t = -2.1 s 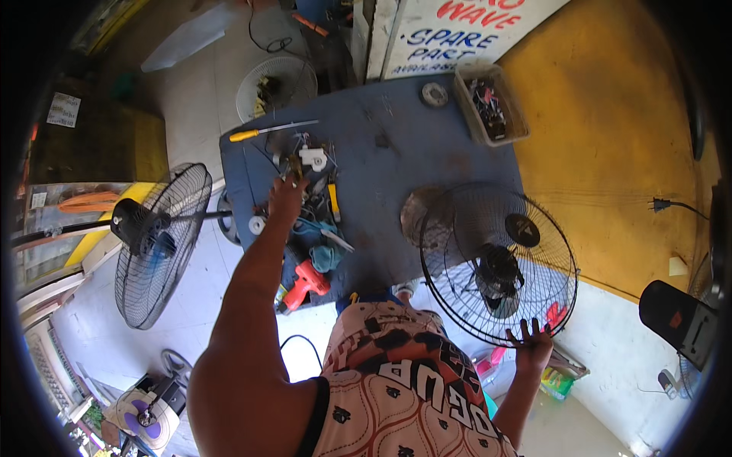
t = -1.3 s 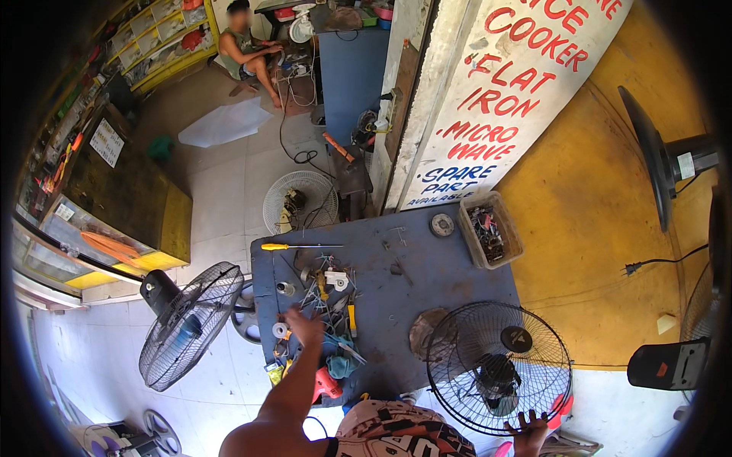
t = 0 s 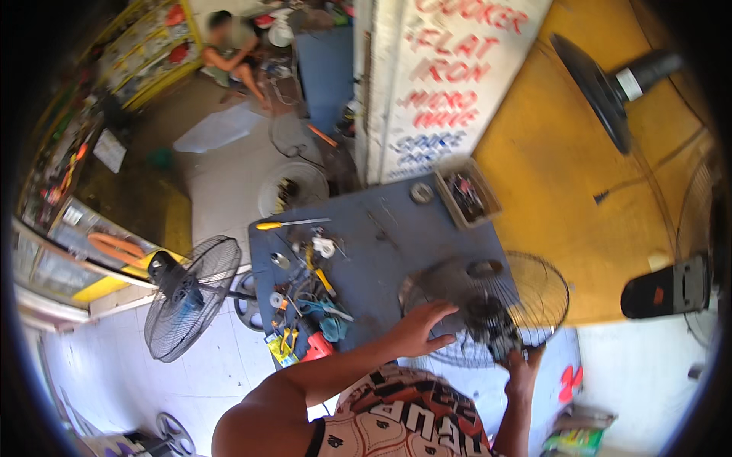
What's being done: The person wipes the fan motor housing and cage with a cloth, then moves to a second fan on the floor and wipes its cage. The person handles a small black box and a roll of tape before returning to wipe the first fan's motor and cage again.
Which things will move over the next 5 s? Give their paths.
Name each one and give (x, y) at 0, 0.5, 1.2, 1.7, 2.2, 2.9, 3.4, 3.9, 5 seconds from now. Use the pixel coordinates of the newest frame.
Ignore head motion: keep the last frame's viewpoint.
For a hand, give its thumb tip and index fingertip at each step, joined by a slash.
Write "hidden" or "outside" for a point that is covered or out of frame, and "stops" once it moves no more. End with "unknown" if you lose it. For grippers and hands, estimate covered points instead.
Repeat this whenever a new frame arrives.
black fan body with motor and rear cage: (489, 320) (487, 305) (490, 306) (485, 306) (508, 325) (497, 323) (494, 333) (482, 332) (487, 325)
round wire front fan grille: (483, 274) (482, 263) (491, 245) (495, 255) (464, 226) (346, 190) (230, 353) outside (300, 404)
left hand: (448, 341)/(452, 309) (453, 357)/(463, 330) (436, 277)/(426, 263) (438, 291)/(432, 276) (409, 249)/(398, 223) (257, 296)/(238, 271) outside/(211, 455) outside (305, 431)/(313, 434)
right hand: (513, 348)/(532, 330) (504, 331)/(516, 323) (497, 341)/(511, 337) (486, 346)/(499, 331) (540, 390)/(537, 363) (524, 362)/(522, 345) (527, 345)/(517, 342) (524, 338)/(516, 333) (543, 343)/(536, 340)

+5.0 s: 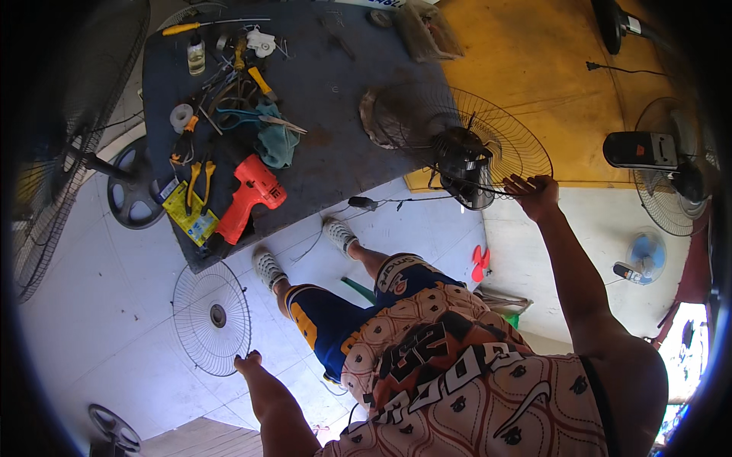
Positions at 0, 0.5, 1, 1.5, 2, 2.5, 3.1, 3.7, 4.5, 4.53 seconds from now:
black fan body with motor and rear cage: (463, 158) (464, 158) (521, 150) (494, 144) (507, 88) (456, 33) (432, 49) (387, 86) (419, 58) (419, 58)
round wire front fan grille: (215, 316) (258, 269) stops
small black box with white label and wires: (363, 203) (363, 203) (363, 203) (363, 203) (363, 203) (363, 203) (366, 218) (370, 233) (392, 192) (394, 192)
left hand: (232, 355)/(241, 355) (256, 292)/(250, 288) (501, 206)/(492, 192) (526, 193)/(512, 187) (459, 67)/(455, 82) (265, 15)/(270, 47) (264, 127)/(278, 147) (268, 137)/(268, 162) (348, 188)/(335, 191) (363, 185)/(349, 184)
right hand: (536, 176)/(520, 178) (526, 168)/(510, 169) (535, 183)/(513, 175) (483, 197)/(475, 201) (534, 124)/(539, 124) (476, 62)/(485, 50) (418, 75)/(413, 55) (425, 182)/(425, 162) (475, 157)/(461, 161) (477, 156)/(463, 159)

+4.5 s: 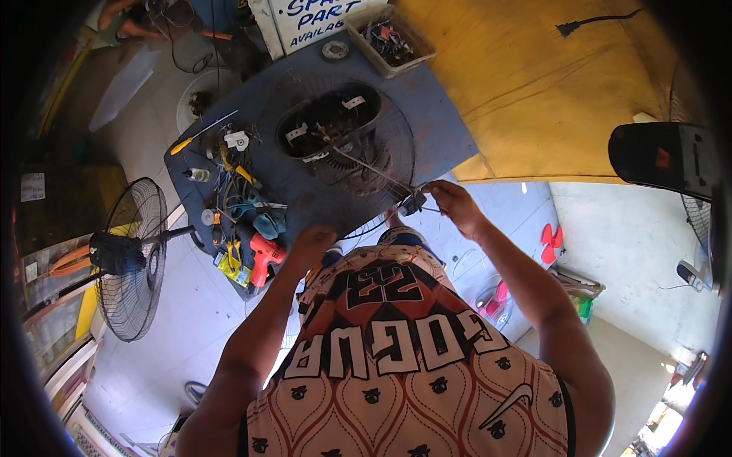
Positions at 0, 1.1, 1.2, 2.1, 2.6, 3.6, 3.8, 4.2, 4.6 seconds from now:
small black box with white label and wires: (412, 203) (387, 184) (383, 185) (359, 189) (345, 189) (320, 188) (320, 196) (326, 193) (326, 193)
left hand: (334, 237)/(330, 233) (368, 161)/(363, 163) (362, 163)/(355, 163) (351, 169)/(348, 170) (307, 168)/(314, 174) (331, 186)/(328, 165) (315, 185)/(304, 165) (337, 290)/(337, 288) (307, 254)/(314, 245)
right hand: (430, 193)/(420, 196) (384, 167)/(372, 155) (376, 167)/(369, 158) (364, 170)/(366, 161) (341, 158)/(330, 157) (366, 173)/(356, 157) (376, 159)/(365, 150) (390, 107)/(383, 104) (413, 152)/(408, 135)

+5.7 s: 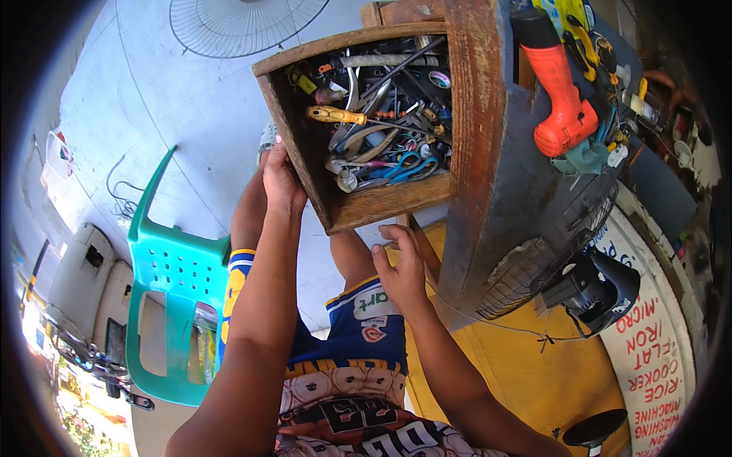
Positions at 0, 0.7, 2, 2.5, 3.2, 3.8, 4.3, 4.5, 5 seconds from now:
roll of black electrical tape: hidden (395, 152) (588, 398) (590, 394) (600, 411) (581, 399) (569, 395) (569, 391) (571, 381)
left hand: (277, 135)/(299, 129) (262, 134)/(301, 121) (573, 426)/(591, 370) (566, 417)/(581, 373) (600, 425)/(598, 393) (552, 412)/(574, 392) (544, 410)/(565, 396) (545, 406)/(564, 393) (550, 401)/(567, 385)
right hand: (378, 248)/(384, 230) (381, 181)/(390, 163) (571, 416)/(582, 396) (569, 416)/(583, 402) (588, 420)/(594, 419) (563, 421)/(564, 413) (551, 413)/(551, 407) (550, 407)/(550, 403) (553, 395)/(554, 387)

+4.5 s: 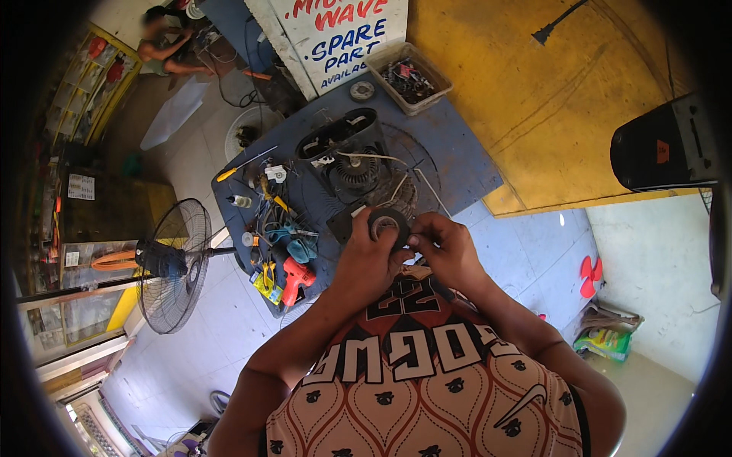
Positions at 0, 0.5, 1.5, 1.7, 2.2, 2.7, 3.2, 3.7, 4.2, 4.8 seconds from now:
small black box with white label and wires: (343, 222) (343, 222) (343, 222) (343, 222) (343, 222) (370, 228) (394, 234) hidden hidden hidden
roll of black electrical tape: (388, 228) (385, 218) (391, 224) (381, 224) (363, 246) (406, 198) (404, 198) (404, 231) (407, 223) (408, 225)
left hand: (407, 252)/(393, 228) (407, 240)/(391, 220) (401, 244)/(394, 226) (388, 236)/(383, 227) (379, 249)/(369, 247) (400, 217)/(406, 196) (401, 213)/(406, 196) (403, 235)/(399, 233) (408, 230)/(403, 230) (416, 226)/(407, 233)
right hand: (411, 239)/(414, 230) (408, 227)/(409, 215) (408, 229)/(411, 227) (410, 218)/(413, 213) (412, 187)/(412, 184) (416, 209)/(412, 207) (419, 216)/(417, 216) stops

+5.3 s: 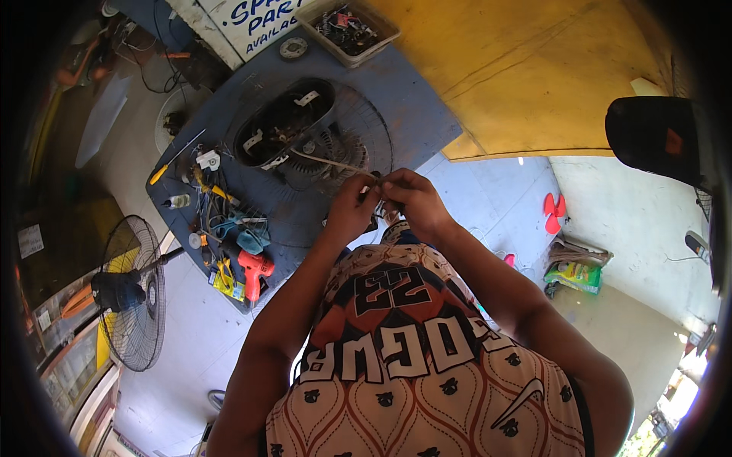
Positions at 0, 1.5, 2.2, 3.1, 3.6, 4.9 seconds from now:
small black box with white label and wires: (364, 224) hidden (373, 240) (382, 239) hidden (383, 245)
roll of black electrical tape: (373, 183) hidden (406, 187) (384, 201) (376, 213) (390, 189)
left hand: (376, 189)/(374, 184) (380, 205)/(374, 211) (373, 197)/(363, 184) (368, 206)/(370, 194) (387, 234)/(380, 218) (376, 207)/(381, 189)
right hand: (386, 185)/(382, 183) (374, 188)/(371, 188) (382, 200)/(372, 193) (384, 205)/(380, 204) (374, 219)/(367, 204) (391, 201)/(382, 204)

